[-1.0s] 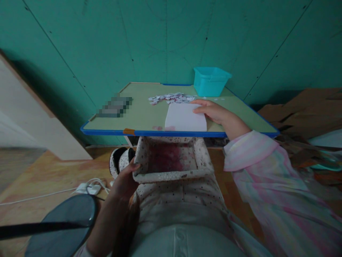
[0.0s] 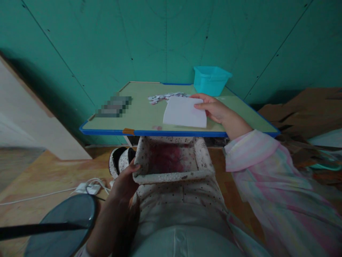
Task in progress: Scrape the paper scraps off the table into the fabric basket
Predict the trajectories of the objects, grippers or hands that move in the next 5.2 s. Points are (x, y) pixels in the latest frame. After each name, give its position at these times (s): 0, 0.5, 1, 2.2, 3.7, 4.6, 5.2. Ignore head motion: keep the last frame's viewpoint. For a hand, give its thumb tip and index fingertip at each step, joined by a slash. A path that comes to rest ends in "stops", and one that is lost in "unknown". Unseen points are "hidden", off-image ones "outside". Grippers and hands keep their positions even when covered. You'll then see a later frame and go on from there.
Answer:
white plastic scraper: (185, 112) (170, 112) (170, 116) (174, 99) (174, 105) (174, 121) (175, 118)
left hand: (141, 166)/(146, 159) (139, 168)/(145, 163) (141, 167)/(146, 157) (140, 166)/(145, 156) (138, 166)/(143, 153) stops
right hand: (194, 107)/(189, 98) (178, 107)/(174, 98) (177, 111)/(173, 102) (183, 96)/(183, 91) (188, 106)/(183, 100) (194, 122)/(183, 121) (191, 121)/(182, 119)

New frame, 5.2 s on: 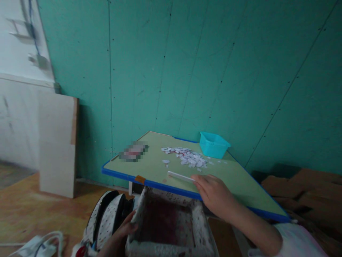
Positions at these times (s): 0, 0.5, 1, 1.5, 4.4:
white plastic scraper: (183, 177) (190, 168) (175, 171) (171, 172) (179, 157)
pile of paper scraps: (187, 156) (187, 156) (187, 156) (187, 156) (172, 162)
right hand: (197, 184)/(189, 179) (198, 165)/(195, 158) (183, 167)/(180, 161) (179, 168)/(176, 160) (191, 159)/(186, 156)

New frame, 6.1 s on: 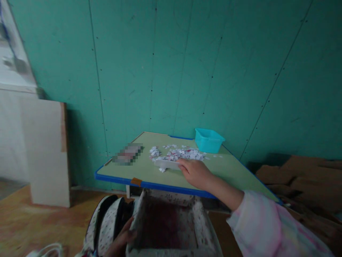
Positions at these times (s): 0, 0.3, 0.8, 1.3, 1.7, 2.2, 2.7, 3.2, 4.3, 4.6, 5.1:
white plastic scraper: (169, 164) (182, 152) (177, 153) (174, 155) (174, 163) (182, 157) (176, 165) (192, 173) (196, 169) (202, 163) (183, 166)
pile of paper scraps: (178, 154) (168, 161) (168, 158) (169, 159) (177, 155) (170, 156) (178, 154) stops
left hand: (135, 226)/(140, 213) (134, 228)/(139, 213) (137, 232)/(142, 214) (138, 234)/(143, 216) (139, 232)/(144, 213) (139, 231)/(144, 213) (136, 231)/(143, 214) stops
right hand: (181, 166)/(176, 163) (191, 153)/(189, 151) (186, 155)/(184, 153) (185, 158)/(182, 155) (186, 165)/(182, 161) (193, 161)/(190, 157) (189, 167)/(184, 162) (205, 176)/(199, 173) (212, 176)/(204, 172) (215, 168)/(210, 164) (196, 169)/(191, 163)

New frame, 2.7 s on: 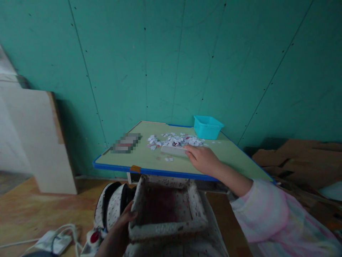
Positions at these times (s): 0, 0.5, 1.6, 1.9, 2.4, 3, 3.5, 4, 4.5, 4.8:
white plastic scraper: (174, 151) (190, 159) (194, 155) (201, 149) (181, 152) (170, 162) (158, 153) (177, 169) (194, 155) (181, 157)
floral fabric basket: (167, 207) (168, 207) (172, 208) (168, 207) (170, 207) (161, 203) (165, 205) (167, 203) (169, 204) (171, 205)
left hand: (139, 212)/(144, 197) (138, 211)/(141, 198) (140, 211)/(142, 199) (138, 213)/(142, 197) (138, 212)/(141, 196) (129, 208)/(135, 195) (133, 209)/(140, 194) (137, 209)/(141, 193) (140, 207)/(143, 192) unknown
right hand: (187, 153)/(183, 148) (203, 161)/(197, 158) (210, 160)/(202, 157) (213, 153)/(209, 150) (194, 154)/(190, 149) (187, 161)/(179, 160) (173, 154)/(166, 151) (197, 168)/(187, 168) (201, 151)/(197, 146) (190, 153)/(185, 148)

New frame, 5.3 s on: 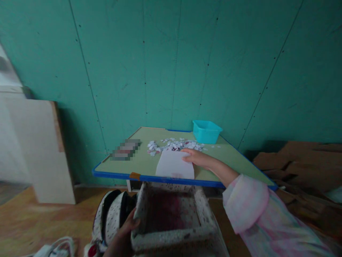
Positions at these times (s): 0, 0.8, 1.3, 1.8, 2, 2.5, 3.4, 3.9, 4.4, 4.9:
white plastic scraper: (175, 164) (172, 173) (171, 176) (183, 140) (181, 138) (187, 145) (180, 152) (174, 159) (172, 164) (178, 144)
right hand: (183, 160)/(177, 155) (188, 177)/(181, 171) (188, 181)/(181, 176) (192, 144)/(190, 132) (191, 137)/(189, 130) (192, 142)/(191, 136) (189, 148)/(184, 141) (182, 156)/(179, 150) (181, 161)/(176, 154) (185, 144)/(184, 140)

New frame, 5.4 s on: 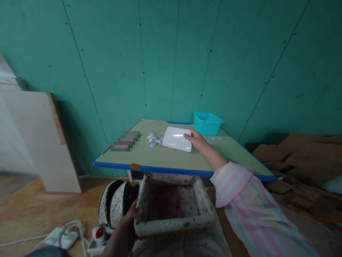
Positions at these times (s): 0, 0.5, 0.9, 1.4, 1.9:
white plastic scraper: (177, 139) (176, 143) (174, 146) (183, 138) (177, 145)
right hand: (183, 135)/(183, 133) (182, 139)/(182, 136) (181, 142)/(180, 139) (190, 133)/(190, 132) (183, 139)/(182, 137)

